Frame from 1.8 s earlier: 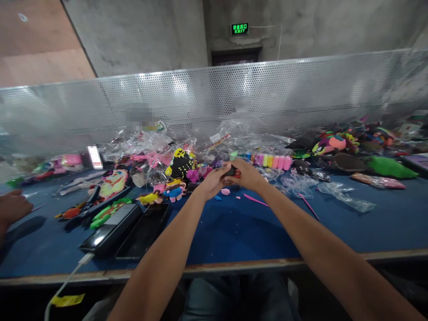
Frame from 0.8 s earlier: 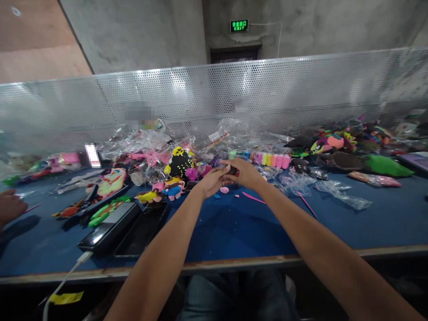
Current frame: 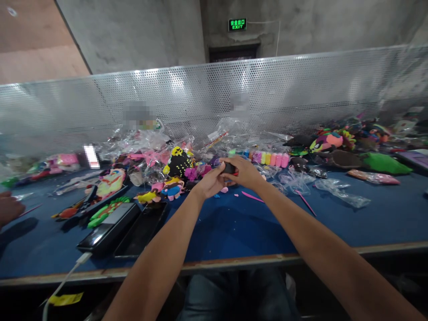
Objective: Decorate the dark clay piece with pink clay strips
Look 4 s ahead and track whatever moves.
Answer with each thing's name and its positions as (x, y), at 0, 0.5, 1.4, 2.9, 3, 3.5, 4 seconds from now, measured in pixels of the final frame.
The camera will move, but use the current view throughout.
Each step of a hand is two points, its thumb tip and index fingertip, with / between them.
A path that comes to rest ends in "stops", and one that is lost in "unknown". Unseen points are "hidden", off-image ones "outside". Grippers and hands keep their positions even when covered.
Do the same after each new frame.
dark clay piece: (229, 169) (230, 169) (226, 169) (216, 169) stops
pink plastic clay knife: (253, 198) (253, 198) (253, 198) (231, 170) stops
left hand: (225, 162)/(234, 166) (229, 165)/(234, 167) (226, 160)/(233, 165) (218, 158)/(220, 163) (218, 158)/(221, 164) (218, 154)/(223, 165) (217, 154)/(223, 165)
right hand: (222, 174)/(218, 160) (224, 175)/(218, 162) (223, 175)/(220, 164) (225, 167)/(232, 174) stops

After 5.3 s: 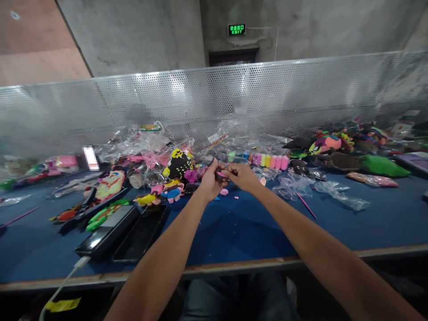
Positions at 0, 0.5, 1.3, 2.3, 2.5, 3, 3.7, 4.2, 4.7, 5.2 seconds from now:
dark clay piece: (219, 174) (217, 173) (220, 174) (218, 172) (217, 172) (217, 170) (218, 171) (221, 173) (228, 177) (231, 176)
pink plastic clay knife: (229, 175) (227, 176) (229, 172) (229, 172) (228, 175) (225, 178) (227, 174) (230, 169) (245, 158) (245, 162)
left hand: (217, 156)/(223, 168) (216, 159)/(219, 165) (218, 157)/(223, 167) (216, 156)/(219, 164) (217, 157)/(219, 162) (215, 158)/(218, 160) (215, 156)/(220, 160) (216, 157)/(222, 161) (230, 169)/(232, 165) (234, 163)/(236, 160)
right hand: (224, 172)/(234, 178) (223, 175)/(228, 176) (225, 171)/(230, 172) (226, 171)/(232, 173) (225, 173)/(232, 175) (223, 176)/(230, 177) (225, 172)/(232, 174) (226, 168)/(233, 171) (241, 154)/(247, 161) (239, 160)/(241, 163)

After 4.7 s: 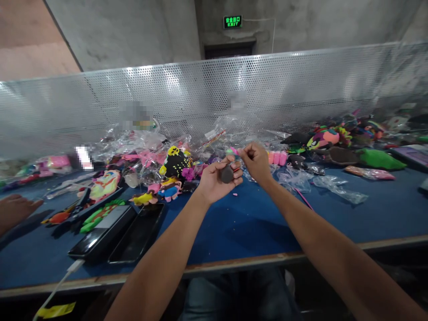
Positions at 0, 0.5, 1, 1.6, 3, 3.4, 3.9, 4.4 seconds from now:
dark clay piece: (227, 174) (230, 172) (225, 167) (235, 186) (234, 229) stops
pink plastic clay knife: (243, 153) (244, 158) (237, 163) (250, 185) (254, 223) (257, 222) (249, 225) (248, 228)
left hand: (228, 166)/(230, 161) (232, 159)/(234, 156) (220, 149)/(230, 153) (225, 185)/(224, 173) (238, 231)/(238, 219) stops
right hand: (239, 150)/(246, 157) (238, 156)/(240, 159) (228, 170)/(228, 158) (231, 195)/(235, 181) (252, 224)/(243, 223) (251, 222)/(244, 221) (248, 224)/(239, 222) (246, 228)/(236, 226)

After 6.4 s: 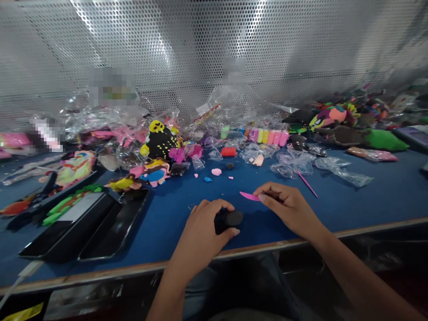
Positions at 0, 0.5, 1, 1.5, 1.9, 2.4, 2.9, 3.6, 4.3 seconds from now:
pink plastic clay knife: (261, 199) (259, 204) (250, 215) (248, 210) (240, 216) (239, 213) (250, 197) (254, 201) (246, 210)
left hand: (232, 229)/(234, 213) (231, 226)/(234, 217) (227, 223)/(231, 210) (228, 224)/(229, 206) (228, 224)/(229, 201) (228, 222)/(227, 199) (227, 216)/(227, 208) (225, 218)/(225, 206) (225, 218)/(225, 209)
right hand: (258, 195)/(254, 199) (255, 200)/(252, 203) (245, 211)/(244, 218) (241, 205)/(247, 215) (232, 209)/(251, 216) (231, 206)/(254, 212) (243, 190)/(264, 201) (248, 194)/(268, 207) (250, 211)/(243, 211)

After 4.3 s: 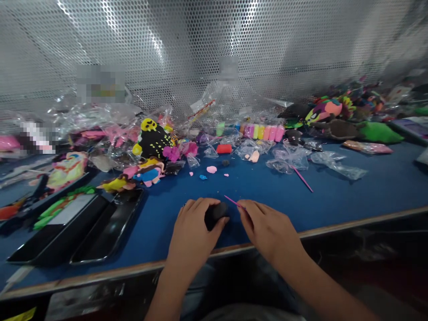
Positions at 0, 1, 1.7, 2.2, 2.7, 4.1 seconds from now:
pink plastic clay knife: (241, 207) (250, 200) (247, 209) (244, 210) (243, 209) (251, 196)
right hand: (244, 208)/(238, 208) (247, 199)/(246, 203) (245, 204)/(247, 214) (240, 205)/(248, 216) (241, 203)/(256, 213) (247, 190)/(264, 200)

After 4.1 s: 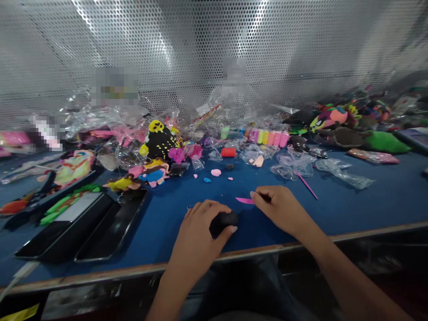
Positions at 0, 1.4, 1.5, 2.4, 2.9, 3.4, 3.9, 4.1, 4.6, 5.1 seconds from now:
pink plastic clay knife: (255, 201) (257, 205) (258, 206) (257, 210) (258, 211) (251, 212) (245, 213) (246, 213) (246, 216) (249, 215)
left hand: (229, 224)/(230, 213) (233, 226)/(235, 212) (233, 227)/(236, 212) (227, 226)/(228, 210) (225, 227)/(225, 206) (227, 226)/(227, 207) (228, 227)/(226, 209) (227, 227)/(225, 209) (228, 225)/(228, 208) (221, 221)/(225, 207)
right hand: (252, 194)/(269, 205) (253, 196)/(271, 209) (253, 196)/(271, 209) (252, 200)/(271, 214) (251, 214)/(244, 210) (247, 211)/(243, 210) (238, 204)/(252, 217) (241, 205)/(251, 216) (243, 211)/(247, 218) (250, 215)/(251, 222)

